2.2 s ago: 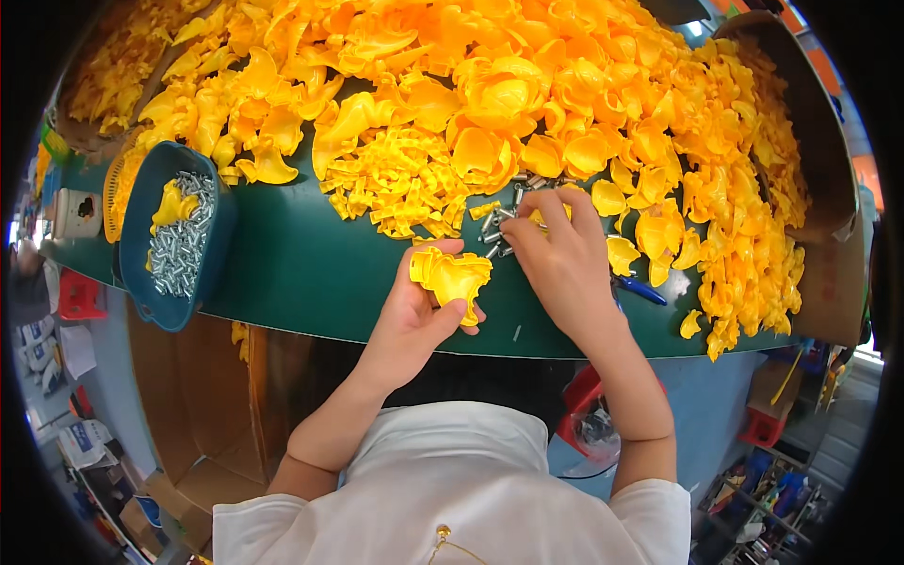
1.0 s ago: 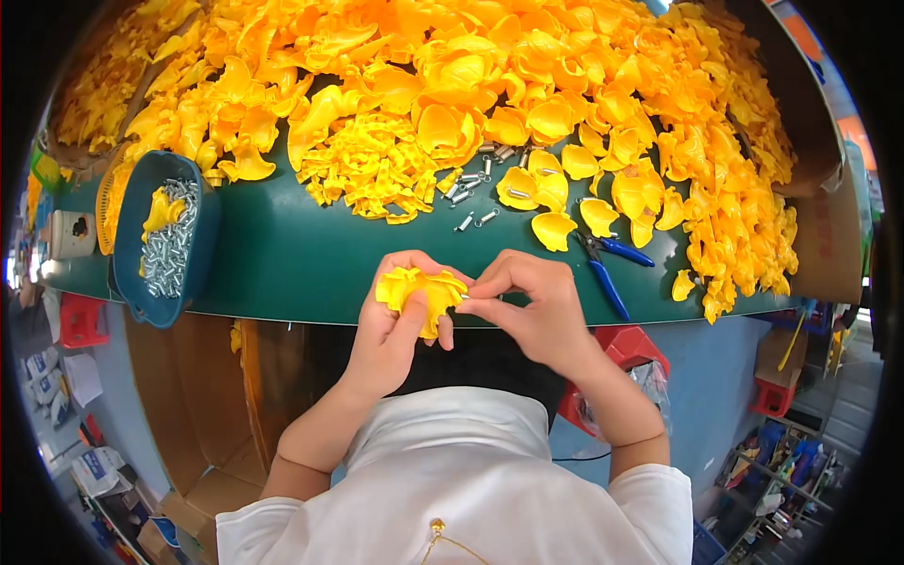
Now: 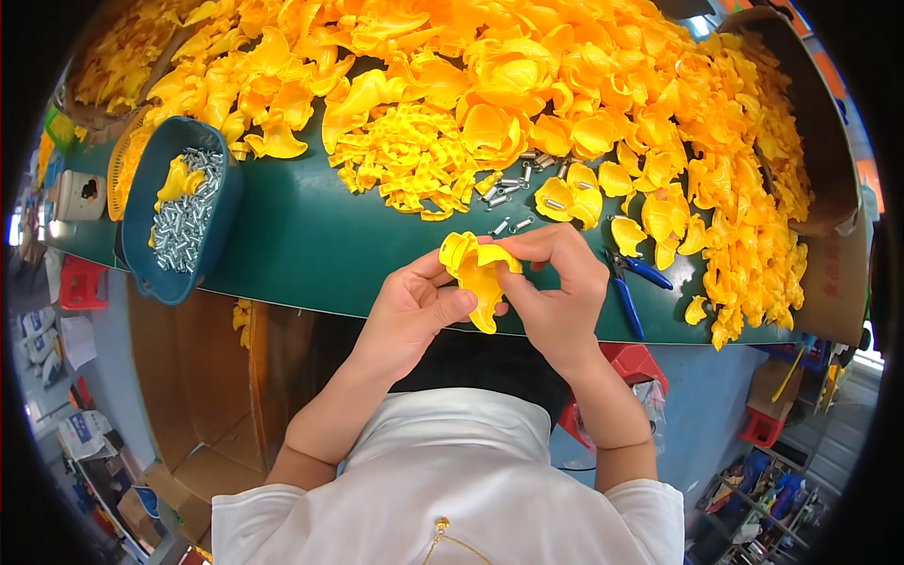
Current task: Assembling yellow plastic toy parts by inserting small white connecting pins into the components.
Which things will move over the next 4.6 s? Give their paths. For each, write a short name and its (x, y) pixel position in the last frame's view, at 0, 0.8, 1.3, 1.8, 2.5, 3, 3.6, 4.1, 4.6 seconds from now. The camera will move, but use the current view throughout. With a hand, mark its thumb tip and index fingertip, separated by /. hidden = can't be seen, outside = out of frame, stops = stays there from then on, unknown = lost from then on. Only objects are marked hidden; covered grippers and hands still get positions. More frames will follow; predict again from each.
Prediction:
yellow plastic toy shell half: (477, 277) (488, 296) (490, 307) (505, 328) (491, 307) (492, 310) (493, 315) (500, 319) (499, 335)
small metal spring: (526, 292) (529, 314) (536, 325) (533, 292) (516, 267) (517, 275) (518, 285) (527, 294) (523, 300)
small curved yellow plastic insert: (497, 258) (501, 286) (508, 296) hidden hidden hidden hidden hidden hidden
left hand: (475, 298)/(485, 245) (482, 316)/(497, 279) (465, 292)/(499, 271) (480, 301)/(533, 305) (464, 270)/(521, 278) unknown
right hand: (507, 263)/(510, 249) (521, 302)/(516, 269) (524, 321)/(518, 284) (648, 247)/(654, 226) (636, 185)/(636, 179) (639, 179)/(639, 174) (646, 161)/(641, 142) (655, 171)/(655, 149) (700, 149)/(697, 128)

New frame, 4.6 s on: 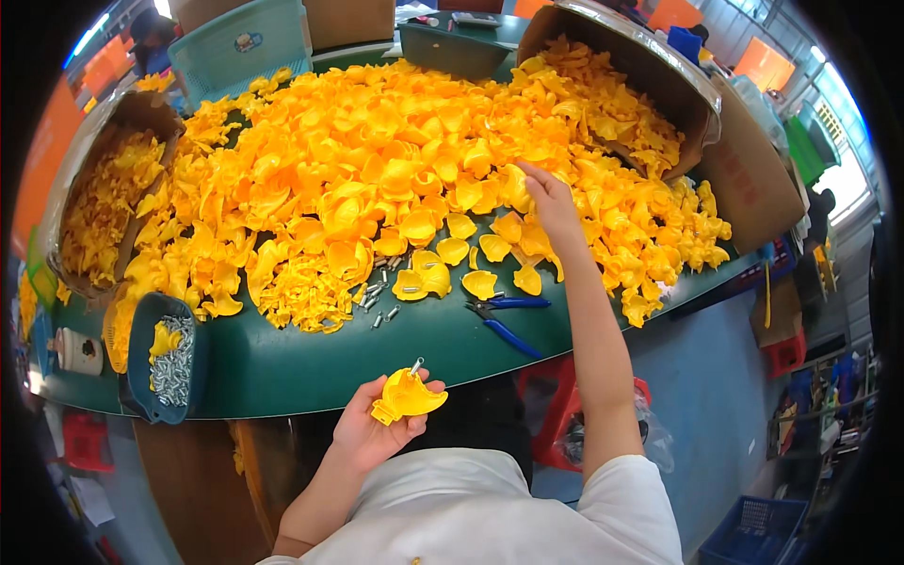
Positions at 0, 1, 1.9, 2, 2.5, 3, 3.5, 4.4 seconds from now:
yellow plastic toy shell half: (407, 398) (372, 373) (341, 390) (342, 389) (335, 389) (344, 396) (347, 398) (361, 405)
small metal spring: (415, 367) (346, 348) (321, 361) (322, 359) (315, 363) (329, 362) (338, 365) (351, 408)
matching yellow plastic toy shell half: (518, 188) (412, 353) (389, 353) (389, 353) (389, 353) (389, 353) (389, 353) (352, 392)
small yellow connecting pin: hidden (355, 295) (355, 295) (355, 295) (335, 314) (335, 367) (343, 373) hidden
left hand: (382, 376)/(423, 373) (332, 367)/(364, 341) (304, 378)/(341, 362) (301, 380)/(339, 365) (295, 382)/(329, 363) (306, 383)/(347, 373) (311, 382)/(352, 377) (370, 429)/(352, 358)
right hand: (523, 181)/(517, 164) (433, 369)/(433, 326) (457, 290)/(454, 279) (440, 296)/(436, 285) (358, 314)/(356, 307) (361, 368)/(353, 363) (373, 387)/(357, 372) (388, 423)/(369, 375)

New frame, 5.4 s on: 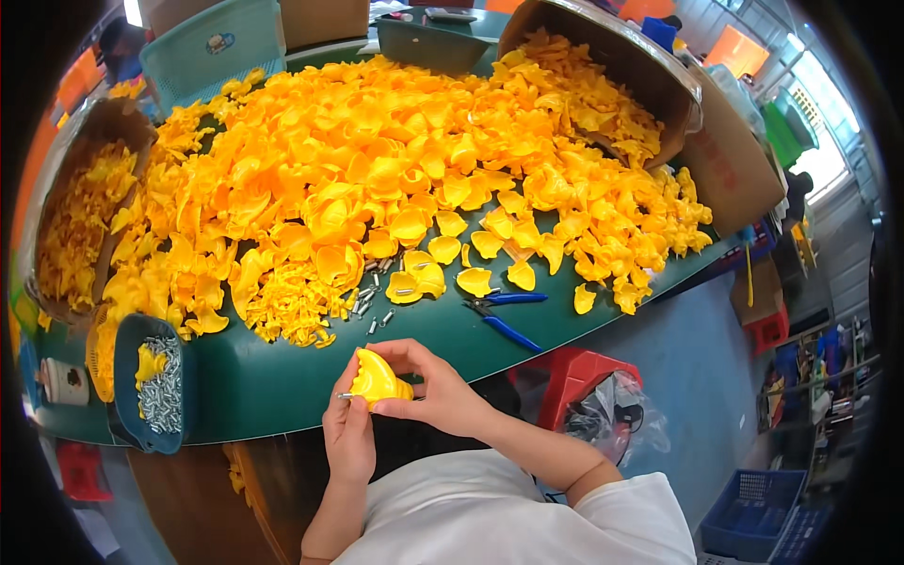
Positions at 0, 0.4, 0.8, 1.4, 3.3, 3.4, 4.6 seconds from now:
yellow plastic toy shell half: (367, 381) (343, 404) (356, 387) (340, 381) (232, 488) (226, 488) hidden
small metal spring: (346, 395) (335, 393) (323, 390) (308, 375) (237, 461) (229, 463) hidden
matching yellow plastic toy shell half: (381, 379) (351, 397) (348, 382) (327, 380) (224, 481) (218, 482) hidden
yellow plastic toy shell half: (206, 323) (206, 323) (206, 323) (206, 323) (206, 323) (206, 323) (293, 387)
left hand: (358, 398)/(354, 360) (326, 403)/(328, 375) (348, 392)/(334, 359) (338, 405)/(317, 351) (233, 484)/(216, 469) (225, 489)/(206, 473) (289, 377)/(287, 363)
right hand: (377, 413)/(372, 357) (361, 424)/(360, 376) (380, 403)/(377, 368) (362, 401)/(354, 355) (336, 393)/(320, 377) (340, 385)/(324, 371) (356, 349)/(348, 336)

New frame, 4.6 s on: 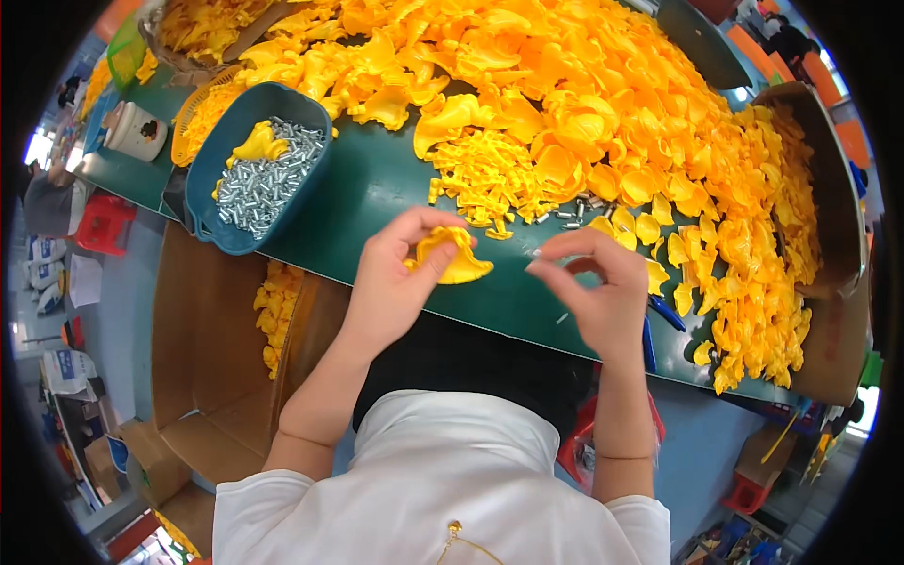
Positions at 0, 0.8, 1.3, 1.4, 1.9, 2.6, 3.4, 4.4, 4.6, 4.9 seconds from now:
yellow plastic toy shell half: (452, 257) (491, 288) (467, 280) (448, 269) (440, 255) (460, 273) (500, 268) (503, 286) (503, 291) (499, 278)
small metal spring: (537, 256) (505, 288) (502, 263) (486, 248) (471, 222) (492, 243) (540, 268) (542, 301) (542, 307) (542, 295)
small yellow connecting pin: hidden hidden hidden hidden (519, 216) (493, 280) hidden hidden hidden hidden
small curved yellow plastic insert: hidden hidden hidden hidden hidden (627, 222) (615, 212) (506, 263) (515, 279) (511, 266)
left hand: (450, 244)/(458, 228) (479, 280)/(491, 270) (470, 302)/(480, 248) (453, 288)/(460, 228) (455, 279)/(437, 218) (479, 298)/(457, 239) (503, 293)/(502, 236) (502, 292)/(517, 268) (494, 295)/(514, 275) (492, 285)/(513, 265)
right hand: (545, 263)/(550, 247) (513, 300)/(522, 291) (505, 269)/(510, 259) (505, 235)/(506, 232) (527, 225)/(535, 226) (502, 293)/(507, 281) (623, 225)/(626, 207) (533, 277)/(522, 253) (536, 291)/(516, 255) (533, 287)/(511, 256)

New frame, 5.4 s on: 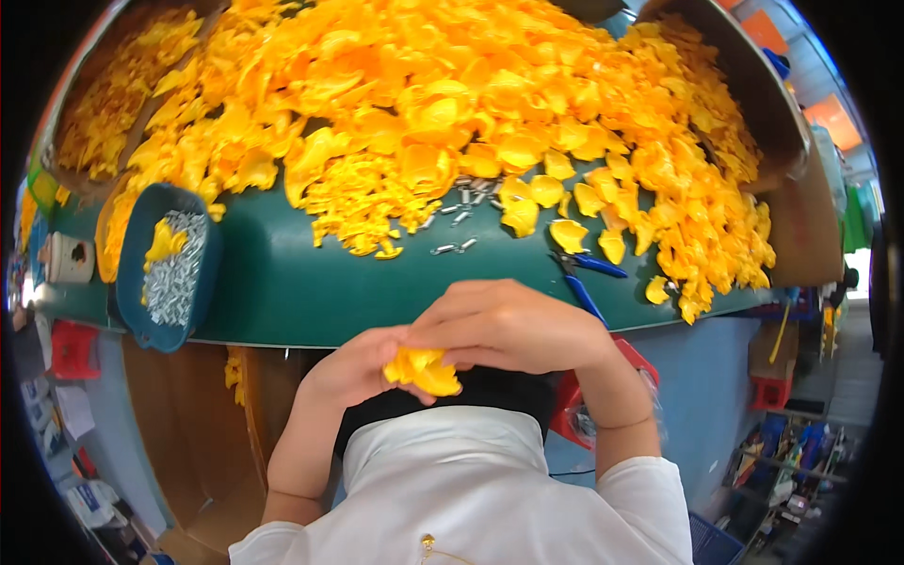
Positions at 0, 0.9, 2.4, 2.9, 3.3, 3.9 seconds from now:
yellow plastic toy shell half: (422, 371) (425, 318) (431, 307) (429, 318) (429, 314) (435, 304)
small metal spring: (436, 293) (432, 284) (408, 286) (425, 311) (430, 312) (437, 305)
matching yellow plastic toy shell half: hidden (668, 140) (498, 299) (461, 305) (464, 303) (457, 295)
left hand: (380, 335)/(445, 334) (386, 287)/(431, 281) (408, 319)/(425, 264) (441, 353)/(432, 273) (447, 351)/(432, 273) (438, 331)/(437, 273)
right hand: (450, 367)/(414, 346) (669, 136)/(672, 144) (502, 331)/(509, 281) (458, 341)/(466, 281) (459, 337)/(469, 280) (452, 333)/(459, 277)

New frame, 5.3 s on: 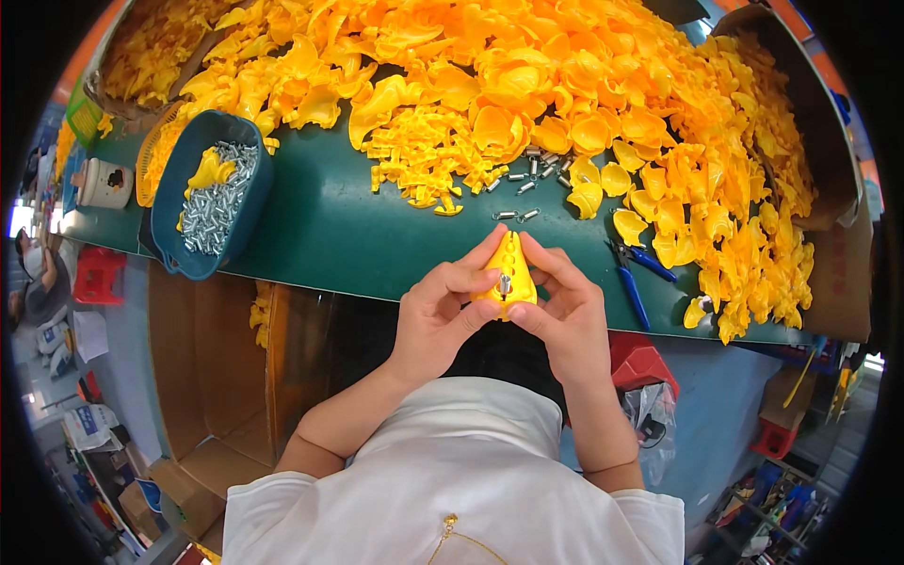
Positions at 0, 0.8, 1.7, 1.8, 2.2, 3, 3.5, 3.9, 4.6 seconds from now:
yellow plastic toy shell half: (496, 280) (504, 311) (490, 319) (488, 316) (474, 302) (477, 313) (473, 310) (473, 316) (468, 293)
small metal spring: (504, 284) (500, 298) (468, 307) (470, 308) (519, 312) (532, 306) (532, 286) (532, 295) (455, 252)
matching yellow plastic toy shell half: (518, 274) (514, 297) (499, 307) (497, 306) (475, 276) (480, 291) (476, 286) (476, 293) (491, 290)
left hand: (492, 308)/(494, 283) (503, 338)/(504, 272) (479, 326)/(481, 293) (480, 325)/(482, 293) (484, 345)/(462, 253) (498, 344)/(483, 268) (496, 348)/(469, 261) (491, 353)/(467, 273) (479, 290)/(477, 223)
right hand: (506, 311)/(521, 238) (499, 325)/(508, 281) (488, 334)/(504, 295) (483, 332)/(498, 298) (493, 323)/(510, 300) (498, 326)/(504, 295) (517, 309)/(512, 256) (517, 315)/(507, 274) (494, 312)/(490, 257)

